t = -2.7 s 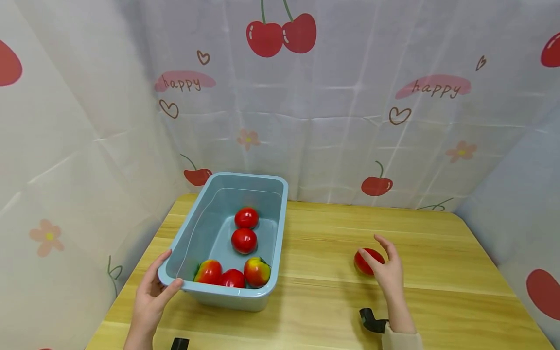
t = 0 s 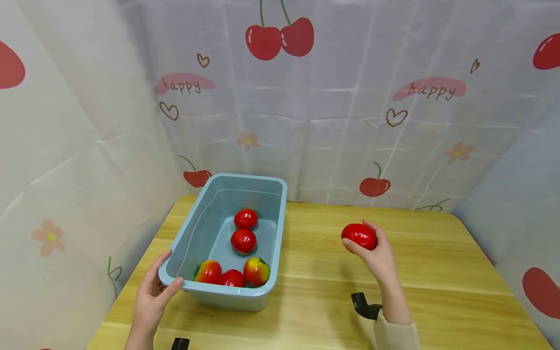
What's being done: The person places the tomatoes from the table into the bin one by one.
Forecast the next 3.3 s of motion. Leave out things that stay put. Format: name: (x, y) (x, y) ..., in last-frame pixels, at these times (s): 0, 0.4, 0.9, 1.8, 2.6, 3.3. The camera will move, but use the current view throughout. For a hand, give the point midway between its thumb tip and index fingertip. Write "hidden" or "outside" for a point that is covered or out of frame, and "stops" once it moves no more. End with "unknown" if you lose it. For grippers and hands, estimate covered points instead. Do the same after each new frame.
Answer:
red tomato: (359, 237) (345, 231) (320, 225) (276, 228) (260, 241) (251, 280)
right hand: (358, 229) (343, 224) (317, 219) (273, 223) (255, 236) (264, 235)

